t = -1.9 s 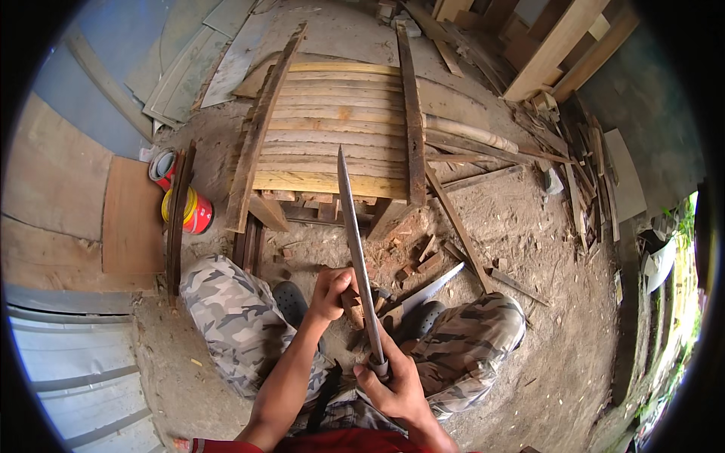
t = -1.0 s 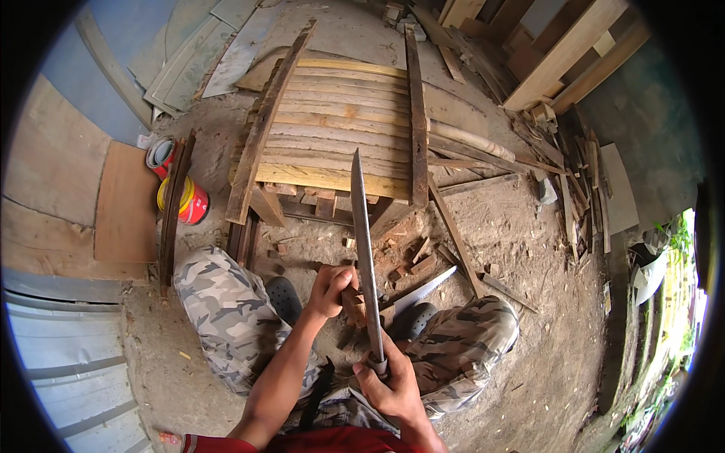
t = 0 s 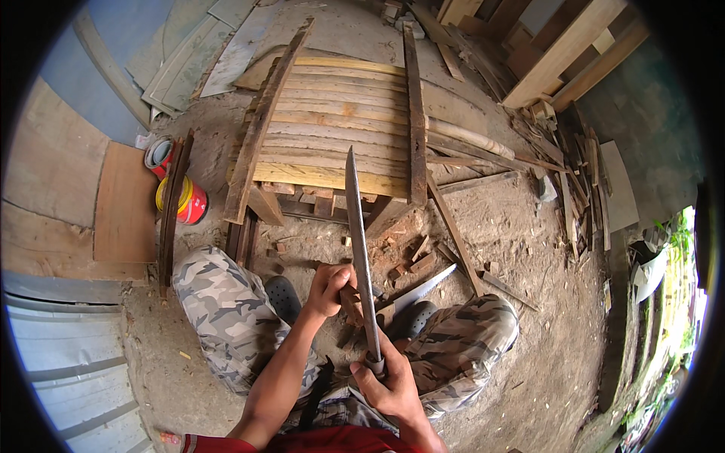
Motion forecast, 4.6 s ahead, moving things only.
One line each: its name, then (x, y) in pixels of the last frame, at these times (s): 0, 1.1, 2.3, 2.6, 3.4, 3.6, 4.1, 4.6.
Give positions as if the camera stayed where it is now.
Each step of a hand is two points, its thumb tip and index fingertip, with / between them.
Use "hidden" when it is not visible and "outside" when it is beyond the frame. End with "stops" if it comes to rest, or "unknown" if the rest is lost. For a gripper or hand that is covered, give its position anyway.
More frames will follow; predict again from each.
long steel machete: (362, 270) (360, 276) (353, 279) (345, 283) (350, 275) (370, 274) (317, 288) (325, 290)
notched brown wooden slat: (349, 299) (347, 300) (342, 302) (338, 302) (343, 303) (323, 301) stops
left hand: (346, 272)/(350, 291) (344, 279)/(349, 296) (344, 285)/(344, 297) (337, 284)/(340, 299) (337, 276)/(345, 294) (320, 276)/(332, 290) stops
right hand: (356, 369)/(366, 318) (351, 370)/(359, 326) (354, 378)/(362, 327) (348, 373)/(360, 322) (352, 368)/(374, 313) (356, 364)/(378, 317) (342, 375)/(364, 314) (345, 375)/(368, 317)

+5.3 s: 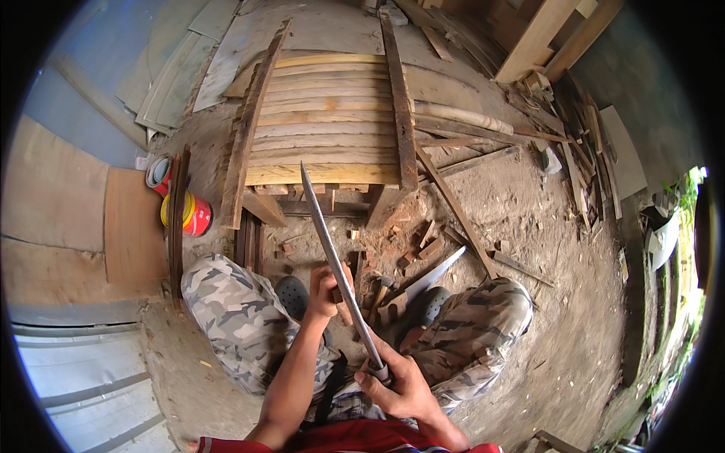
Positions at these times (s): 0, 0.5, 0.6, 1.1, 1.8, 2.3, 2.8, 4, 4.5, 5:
long steel machete: (339, 275) (346, 275) (346, 275) (350, 274) (348, 275) (354, 275) (360, 278) (357, 271) (360, 275) (353, 280)

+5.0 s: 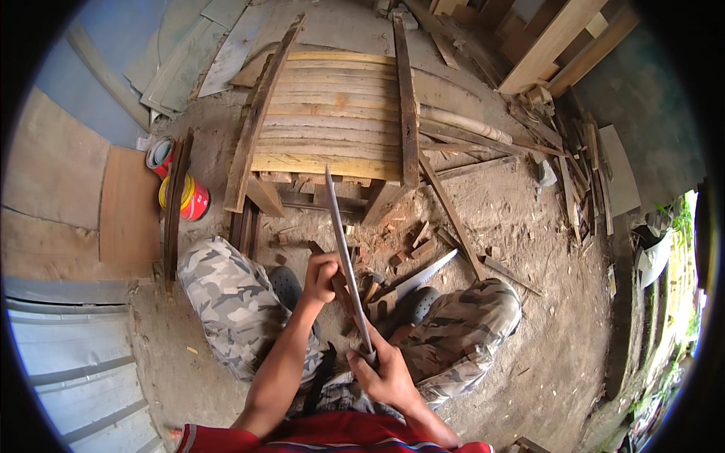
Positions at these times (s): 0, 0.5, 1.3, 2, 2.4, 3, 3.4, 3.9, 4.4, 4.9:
long steel machete: (349, 274) (350, 273) (332, 274) (328, 275) (336, 272) (331, 274) (344, 268) (340, 262) (325, 267) (325, 270)
notched brown wooden slat: (339, 284) (342, 292) (329, 293) (316, 294) (322, 291) (319, 291) (322, 287) (318, 283) stops
left hand: (337, 260)/(344, 277) (342, 270)/(345, 281) (328, 269)/(338, 286) (316, 265)/(328, 279) (322, 265)/(334, 280) (316, 264)/(330, 278) (321, 265)/(332, 278) (320, 263)/(332, 277) stops
right hand: (354, 363)/(362, 316) (359, 367)/(369, 313) (349, 360)/(363, 307) (339, 371)/(342, 341) (344, 366)/(346, 366) (339, 367)/(344, 367) (338, 365)/(343, 365) (337, 360)/(347, 364) (334, 360)/(344, 361) (337, 353)/(347, 357)

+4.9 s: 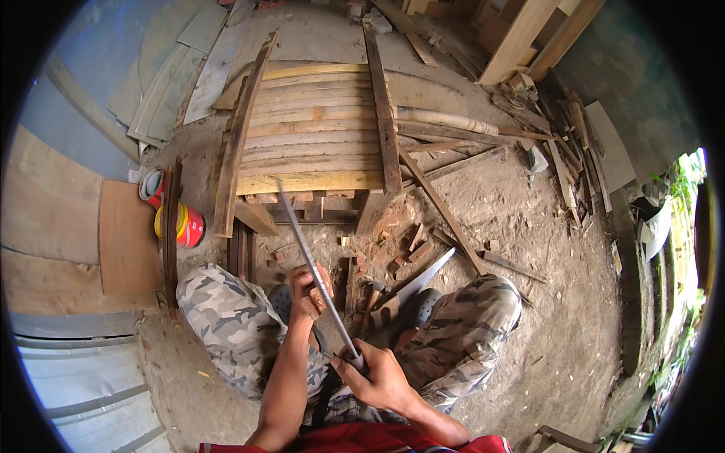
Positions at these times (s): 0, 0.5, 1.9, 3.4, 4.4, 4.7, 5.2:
long steel machete: (317, 280) (307, 282) (311, 275) (310, 259) (380, 240) (371, 284) (350, 279)
notched brown wooden slat: (315, 291) (308, 287) (307, 287) (307, 288) (303, 290) (287, 278) (274, 263)
left hand: (311, 270)/(325, 286) (305, 268)/(322, 282) (309, 269)/(322, 283) (306, 264)/(321, 280) (300, 263)/(318, 279) (268, 263)/(298, 261) (243, 247)/(268, 250)
right hand: (337, 361)/(348, 364) (334, 361)/(344, 362) (331, 354)/(339, 358) (330, 354)/(340, 356) (360, 340)/(366, 341) (364, 332)/(359, 326) (354, 350)/(369, 304)

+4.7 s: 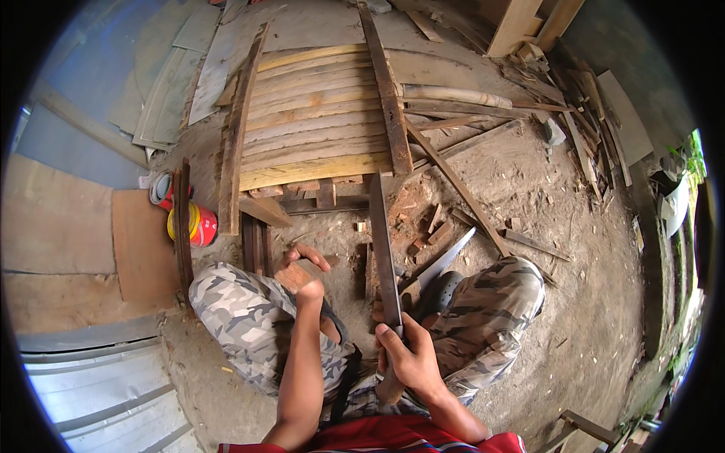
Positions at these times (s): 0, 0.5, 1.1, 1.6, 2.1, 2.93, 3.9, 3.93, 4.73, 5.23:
long steel machete: (385, 275) (363, 272) (319, 258) (311, 260) (330, 237) (333, 240) (327, 252) (326, 252) (345, 243) (429, 221)
notched brown wooden slat: (300, 273) (287, 258) (309, 271) (315, 269) (312, 272) (315, 271) (333, 279) (335, 280) (349, 278) (286, 273)
left hand: (280, 259)/(310, 254) (254, 245)/(280, 246) (296, 247)/(319, 258) (309, 251)/(325, 265) (311, 247)/(326, 262) (304, 247)/(326, 263) (326, 254)/(342, 270) (328, 255)/(344, 270) (337, 256)/(354, 273) (219, 257)/(242, 253)
right hand: (380, 326)/(375, 320) (370, 345)/(384, 297) (347, 346)/(355, 297) (346, 351)/(351, 302) (350, 350)/(365, 303) (350, 348)/(365, 296) (354, 347)/(365, 293) (354, 347)/(364, 294) (361, 342)/(363, 296) (408, 303)/(414, 278)

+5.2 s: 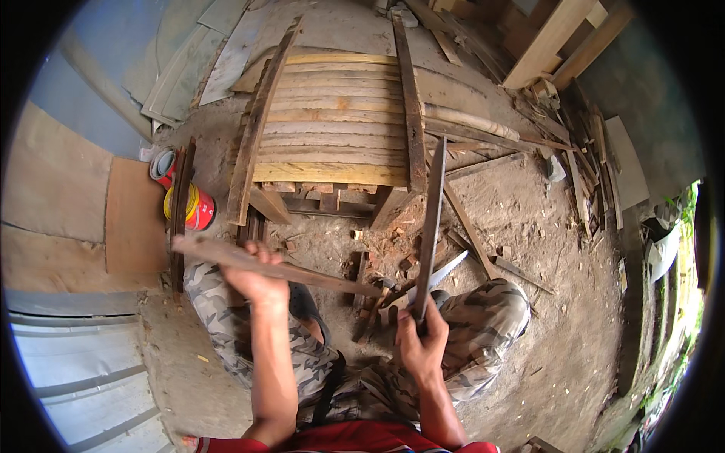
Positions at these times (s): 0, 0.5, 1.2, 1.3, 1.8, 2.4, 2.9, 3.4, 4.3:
long steel machete: (431, 238) (481, 250) (467, 255) (468, 250) (429, 236) (499, 237) (460, 236) (470, 236) (482, 243)
notched brown wooden slat: (283, 271) (310, 267) (302, 270) (306, 271) (310, 269) (342, 247) (361, 242) (377, 135) (288, 122)
left hand: (218, 246)/(241, 245) (186, 258)/(189, 267) (221, 258)/(246, 258) (228, 258)/(255, 258) (226, 262)/(265, 254) (231, 232)/(285, 211) (293, 193)/(339, 194) (468, 30)/(455, 91) (392, 108)/(352, 123)
right hand: (402, 314)/(409, 290) (439, 293)/(448, 279) (436, 294)/(442, 280) (435, 296)/(441, 281) (431, 303)/(441, 286) (459, 291)/(467, 284) (432, 296)/(440, 291) (437, 284)/(437, 287) (449, 288)/(449, 287)

